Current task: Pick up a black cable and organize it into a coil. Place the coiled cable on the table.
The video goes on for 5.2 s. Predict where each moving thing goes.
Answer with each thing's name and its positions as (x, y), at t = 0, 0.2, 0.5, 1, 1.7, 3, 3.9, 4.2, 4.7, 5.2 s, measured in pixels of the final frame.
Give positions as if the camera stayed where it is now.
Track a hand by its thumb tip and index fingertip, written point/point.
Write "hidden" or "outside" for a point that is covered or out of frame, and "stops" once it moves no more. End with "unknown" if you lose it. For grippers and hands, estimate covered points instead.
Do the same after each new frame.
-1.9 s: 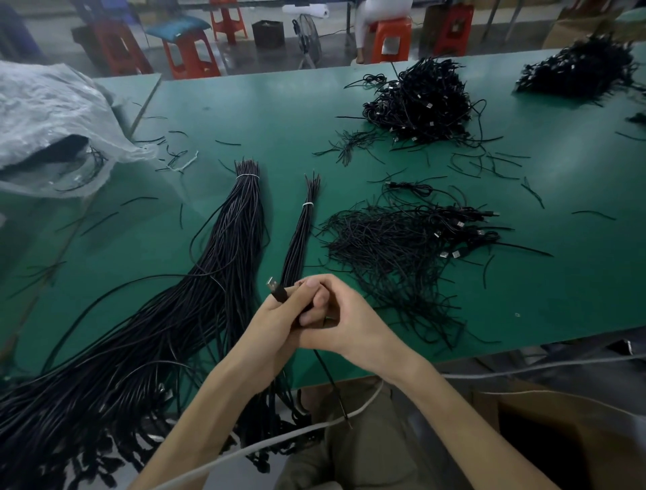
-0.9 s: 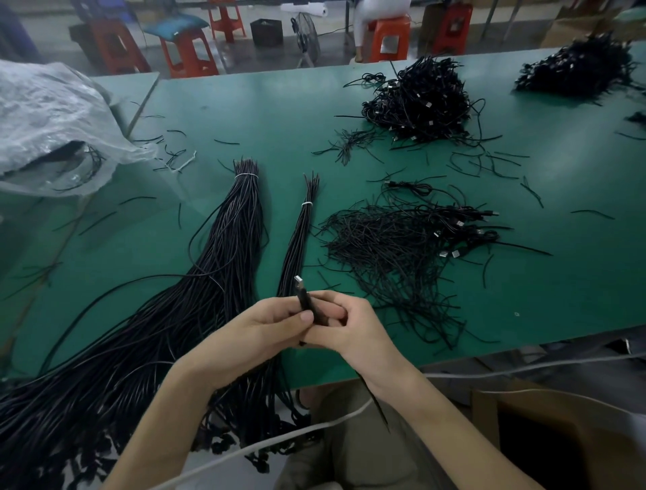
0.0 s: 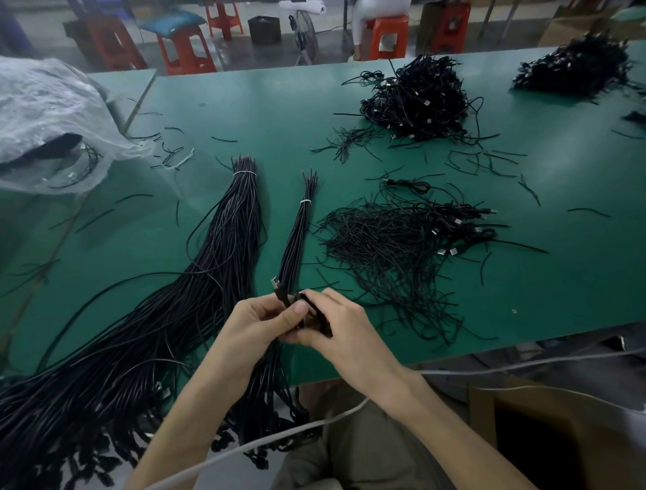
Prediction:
black USB cable: (311, 312) (311, 309) (315, 314) (308, 305) (306, 312) (302, 272) (295, 269) (300, 270) (303, 273) (303, 275)
thin black twist tie: hidden hidden hidden hidden hidden (384, 255) (305, 286) (305, 282) (304, 287) (302, 289)
left hand: (302, 307)/(311, 313) (304, 308)/(310, 306) (312, 315)/(312, 316) (304, 307)/(306, 308) (309, 318)/(305, 304) (297, 271)/(295, 298) (291, 271)/(290, 294) (295, 269)/(295, 294) (296, 270)/(294, 299) (297, 268)/(308, 297)
right hand: (286, 331)/(288, 304) (294, 326)/(297, 296) (302, 334)/(309, 330) (305, 321)/(309, 285) (319, 319)/(327, 326) (385, 251)/(388, 251) (305, 281)/(318, 278) (306, 276)/(317, 277) (305, 282)/(318, 279) (300, 290)/(303, 256)

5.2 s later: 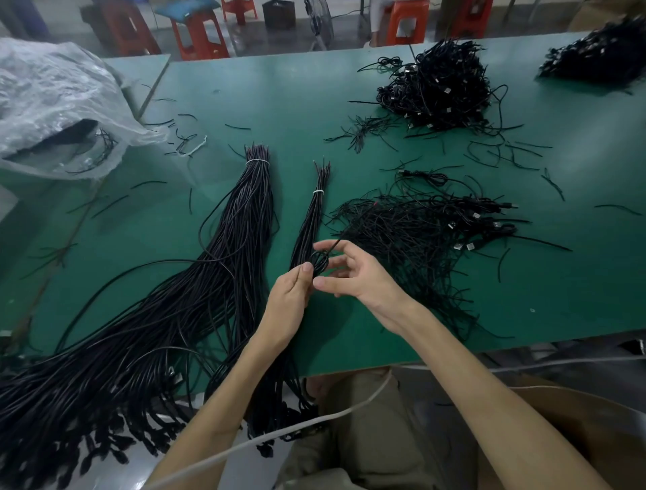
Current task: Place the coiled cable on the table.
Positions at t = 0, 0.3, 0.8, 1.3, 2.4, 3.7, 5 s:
black USB cable: (315, 266) (319, 267) (319, 268) (314, 274) (316, 274) (321, 264) (390, 214)
thin black twist tie: (314, 280) (311, 277) (316, 280) (315, 281) (321, 275) (323, 266) hidden
left hand: (310, 259)/(320, 289) (313, 261)/(328, 289) (307, 265)/(303, 291) (306, 263)/(304, 295) (297, 270)/(312, 262) (312, 271)/(323, 253) (306, 269)/(294, 277)
right hand: (312, 282)/(315, 247) (308, 285)/(303, 255) (314, 287)/(322, 278) (316, 283)/(310, 284) (328, 271)/(338, 286) (331, 268)/(337, 282) (402, 212)/(398, 230)

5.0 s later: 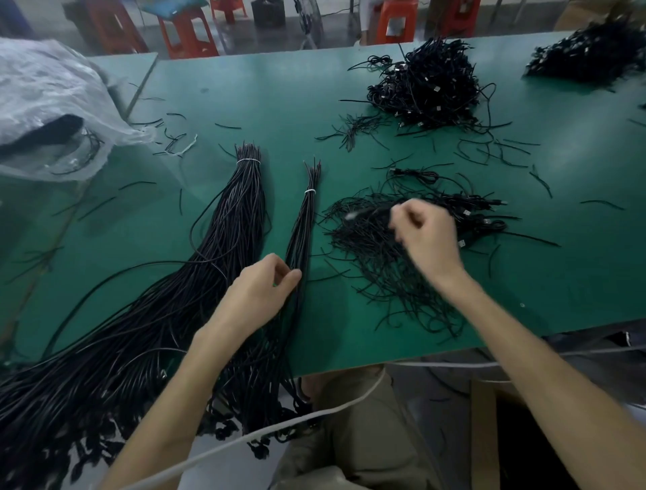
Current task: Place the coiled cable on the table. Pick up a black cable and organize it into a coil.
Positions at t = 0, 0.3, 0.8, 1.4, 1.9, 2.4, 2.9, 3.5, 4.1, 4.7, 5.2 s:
black USB cable: (382, 212) (432, 172) (423, 179) stops
black USB cable: hidden hidden hidden (322, 293) (338, 258) (334, 218) (302, 288) (296, 245) (282, 275) (307, 286) (273, 267)
left hand: (299, 269)/(287, 277) (312, 294)/(290, 290) (297, 271)/(292, 286) (309, 279)/(314, 287) (313, 263)/(334, 303) (234, 227)/(267, 211) (267, 236)/(297, 228) (238, 223)/(294, 228) (234, 228)/(251, 235) (323, 312)/(340, 336) (264, 237)/(312, 229)
right hand: (394, 210)/(390, 227) (456, 172)/(443, 189) (420, 194)/(415, 202) (317, 239)/(315, 254) (379, 189)/(371, 195) (422, 201)/(412, 202) (368, 265)/(380, 257) (312, 256)/(300, 265) (315, 289)/(307, 309) (322, 243)/(355, 275) (278, 269)/(297, 314)

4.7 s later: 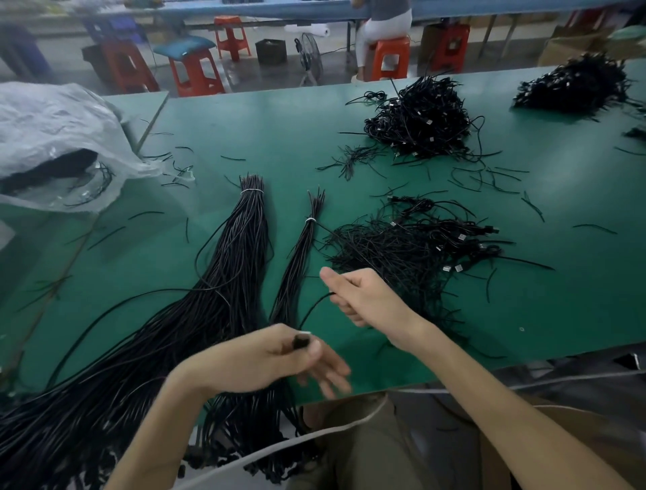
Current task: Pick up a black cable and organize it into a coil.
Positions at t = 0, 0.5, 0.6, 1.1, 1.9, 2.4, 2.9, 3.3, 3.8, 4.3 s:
black USB cable: (309, 313) (276, 296) (267, 295) (310, 324) (301, 311) (300, 284) (269, 292) (296, 298) (304, 291) (301, 293)
left hand: (324, 340)/(341, 364) (267, 267)/(313, 258) (242, 255)/(290, 247) (327, 328)/(340, 352) (315, 298)/(317, 345) (298, 252)/(330, 248) (270, 248)/(266, 278) (302, 266)/(309, 300) (307, 254)/(310, 294) (316, 285)/(333, 314)
right hand: (322, 271)/(355, 302) (281, 298)/(299, 342) (284, 307)/(308, 347) (304, 279)/(332, 315) (334, 258)/(353, 297) (315, 274)/(330, 320) (325, 278)/(349, 318) (325, 293)/(319, 254) (303, 309)/(300, 261) (301, 323)/(294, 284)

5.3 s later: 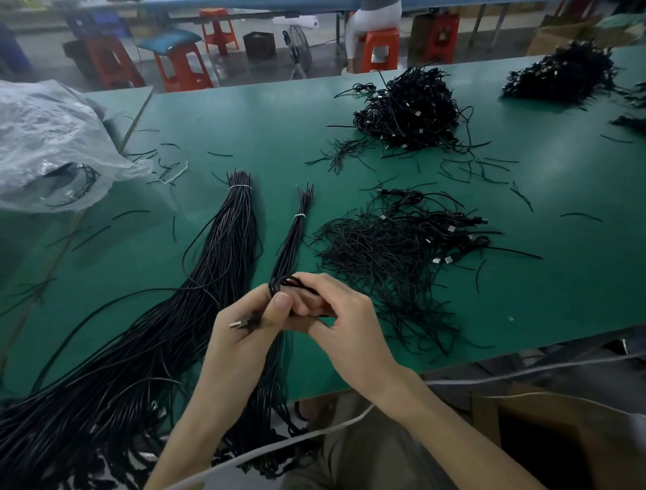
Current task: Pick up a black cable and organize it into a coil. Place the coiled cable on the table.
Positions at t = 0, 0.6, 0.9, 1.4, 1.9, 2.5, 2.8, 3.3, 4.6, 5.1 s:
black USB cable: (283, 296) (290, 298) (292, 303) (289, 320) (297, 319) (307, 322) (310, 324) (310, 328) (291, 278) (290, 277)
thin black twist tie: hidden hidden hidden hidden hidden hidden hidden hidden (386, 261) (371, 236)
left hand: (287, 292)/(303, 309) (268, 271)/(286, 303) (284, 294)/(293, 310) (293, 332)/(285, 315) (302, 322)/(304, 315) (305, 318)/(290, 341) (306, 316)/(292, 344) (311, 320)/(298, 350) (288, 282)/(294, 306) (288, 280)/(292, 307)
right hand: (297, 315)/(291, 277) (282, 315)/(282, 284) (284, 319)/(281, 283) (291, 332)/(283, 296) (326, 333)/(309, 326) (307, 329)/(310, 320) (312, 326)/(316, 323) (317, 318)/(314, 324) (388, 260)/(392, 264) (373, 235)/(378, 240)

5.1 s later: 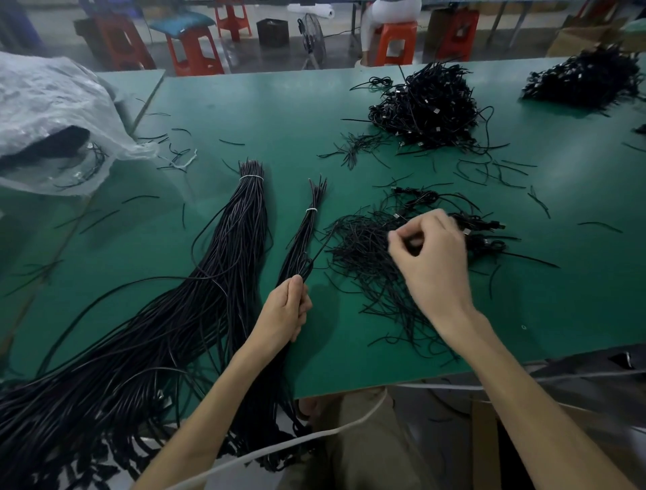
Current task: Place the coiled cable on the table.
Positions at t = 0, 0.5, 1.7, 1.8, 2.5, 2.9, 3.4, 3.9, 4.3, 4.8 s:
black USB cable: (302, 273) (302, 274) (299, 287) (298, 289) (297, 289) (297, 288) (299, 284) (314, 264) (309, 265) (305, 293)
thin black twist tie: (389, 235) (320, 283) (295, 282) (297, 287) (303, 289) (304, 288) (311, 279) (320, 271) (313, 274) (312, 288)
left hand: (299, 276)/(303, 303) (300, 275)/(302, 302) (300, 282)/(297, 306) (301, 281)/(297, 308) (297, 280)/(292, 307) (297, 278)/(295, 308) (290, 274)/(300, 248) (305, 270)/(309, 263) (297, 259)/(302, 271) (294, 286)/(314, 271)
right hand: (390, 234)/(396, 240) (322, 280)/(328, 288) (294, 287)/(280, 265) (296, 293)/(281, 275) (306, 289)/(314, 293) (307, 287)/(318, 301) (320, 275)/(329, 284) (325, 268)/(324, 282) (319, 266)/(326, 282) (328, 288)/(322, 295)

